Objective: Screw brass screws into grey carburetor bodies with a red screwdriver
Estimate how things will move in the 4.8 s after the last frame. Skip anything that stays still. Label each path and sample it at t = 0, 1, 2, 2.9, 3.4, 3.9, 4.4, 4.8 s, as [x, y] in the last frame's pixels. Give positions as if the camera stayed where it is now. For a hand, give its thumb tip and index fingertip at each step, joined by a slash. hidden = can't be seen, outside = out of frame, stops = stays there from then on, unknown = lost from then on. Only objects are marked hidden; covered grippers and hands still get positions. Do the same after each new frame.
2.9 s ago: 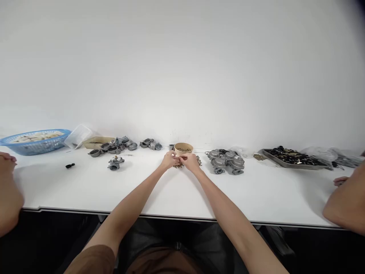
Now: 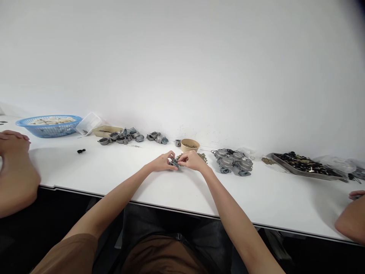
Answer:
grey carburetor bowl cover: [104, 142] [104, 142] [104, 142] [147, 140] [181, 139] [183, 148] [182, 152] [181, 152]
left hand: [177, 169]/[174, 159] [177, 169]/[174, 159] [127, 137]/[125, 132] unknown
right hand: [179, 163]/[178, 164] [180, 164]/[177, 165] [182, 156]/[180, 157] [183, 152]/[183, 152] [193, 143]/[192, 143] [193, 143]/[192, 144] [191, 145]/[190, 145] [191, 145]/[190, 145]

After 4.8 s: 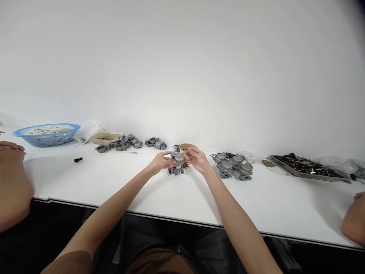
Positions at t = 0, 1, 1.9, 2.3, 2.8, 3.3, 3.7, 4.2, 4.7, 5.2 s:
left hand: [178, 162]/[175, 153] [179, 169]/[174, 158] [177, 170]/[178, 157] [176, 170]/[177, 156] [176, 170]/[178, 157] [176, 172]/[179, 157] [178, 174]/[178, 159] [178, 172]/[176, 159] stops
right hand: [189, 150]/[188, 151] [181, 157]/[181, 157] [186, 161]/[185, 164] [186, 163]/[183, 163] [185, 163]/[183, 163] [186, 163]/[182, 162] [180, 166]/[179, 167] [179, 167]/[176, 169] [177, 164]/[175, 165] [182, 157]/[181, 160]

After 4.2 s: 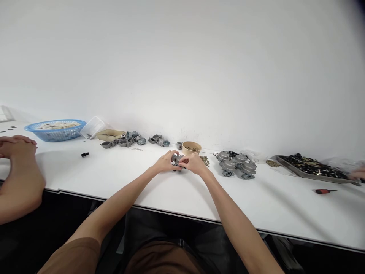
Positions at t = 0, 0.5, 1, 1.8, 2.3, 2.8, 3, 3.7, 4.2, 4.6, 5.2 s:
grey carburetor body: [177, 164] [177, 164] [180, 164] [180, 166] [184, 172] stops
grey carburetor bowl cover: [179, 158] [178, 158] [180, 159] [180, 161] [185, 165] stops
red-handled screwdriver: hidden hidden hidden [196, 156] [197, 147] [196, 147] [196, 148] [193, 153] [196, 151] [196, 152] [199, 151]
left hand: [181, 169]/[179, 156] [182, 167]/[178, 155] [180, 167]/[180, 155] [182, 167]/[185, 157] [187, 174]/[191, 163] [187, 174]/[191, 163] stops
right hand: [182, 164]/[179, 166] [180, 161]/[178, 162] [185, 154]/[184, 157] [200, 160]/[197, 156] [197, 145]/[204, 132] [197, 146]/[202, 133] [196, 147]/[201, 133] [193, 156]/[194, 139] [193, 150]/[199, 138] [194, 148]/[196, 135] [197, 146]/[201, 136]

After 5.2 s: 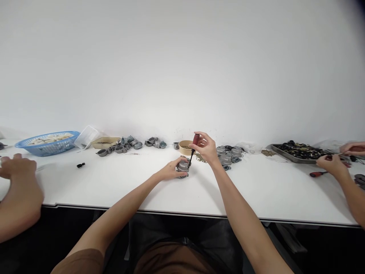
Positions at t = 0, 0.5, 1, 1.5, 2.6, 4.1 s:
right hand: [191, 144]/[193, 134] [192, 144]/[192, 134] [193, 141]/[194, 129] [193, 144]/[194, 136] [197, 142]/[200, 141] [197, 146]/[200, 145]

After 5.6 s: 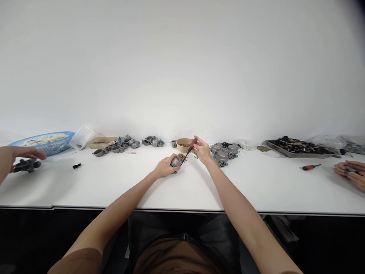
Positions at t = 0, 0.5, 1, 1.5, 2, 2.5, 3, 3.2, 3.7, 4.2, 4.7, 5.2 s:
left hand: [179, 167]/[179, 159] [179, 168]/[179, 159] [179, 167]/[179, 159] [179, 168]/[179, 159] [179, 168]/[179, 159] [179, 168]/[179, 159] [179, 168]/[178, 158] [178, 167]/[174, 157] [176, 162]/[170, 156] [178, 166]/[175, 156] stops
right hand: [193, 143]/[194, 137] [193, 143]/[194, 137] [191, 144]/[192, 138] [192, 144]/[193, 138] [191, 145]/[192, 138] [190, 145]/[192, 138] [190, 146]/[192, 140] [191, 146]/[193, 142] [196, 142]/[201, 141] [192, 144]/[197, 143] stops

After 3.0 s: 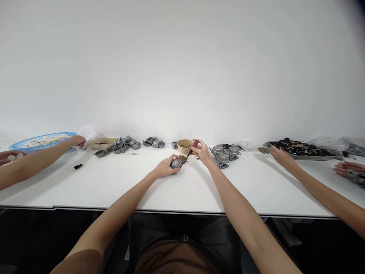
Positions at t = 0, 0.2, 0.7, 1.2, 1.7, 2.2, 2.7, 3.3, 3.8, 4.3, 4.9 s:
left hand: [180, 169]/[179, 159] [179, 168]/[175, 158] [177, 163]/[171, 157] [179, 167]/[176, 157] stops
right hand: [191, 147]/[193, 141] [191, 147]/[194, 143] [197, 143]/[202, 142] [192, 145]/[197, 144] [194, 145]/[199, 144] [194, 145]/[199, 145] [192, 146]/[194, 144] [193, 145]/[195, 146] [193, 145]/[196, 145] [192, 147]/[194, 144] [192, 147]/[194, 143]

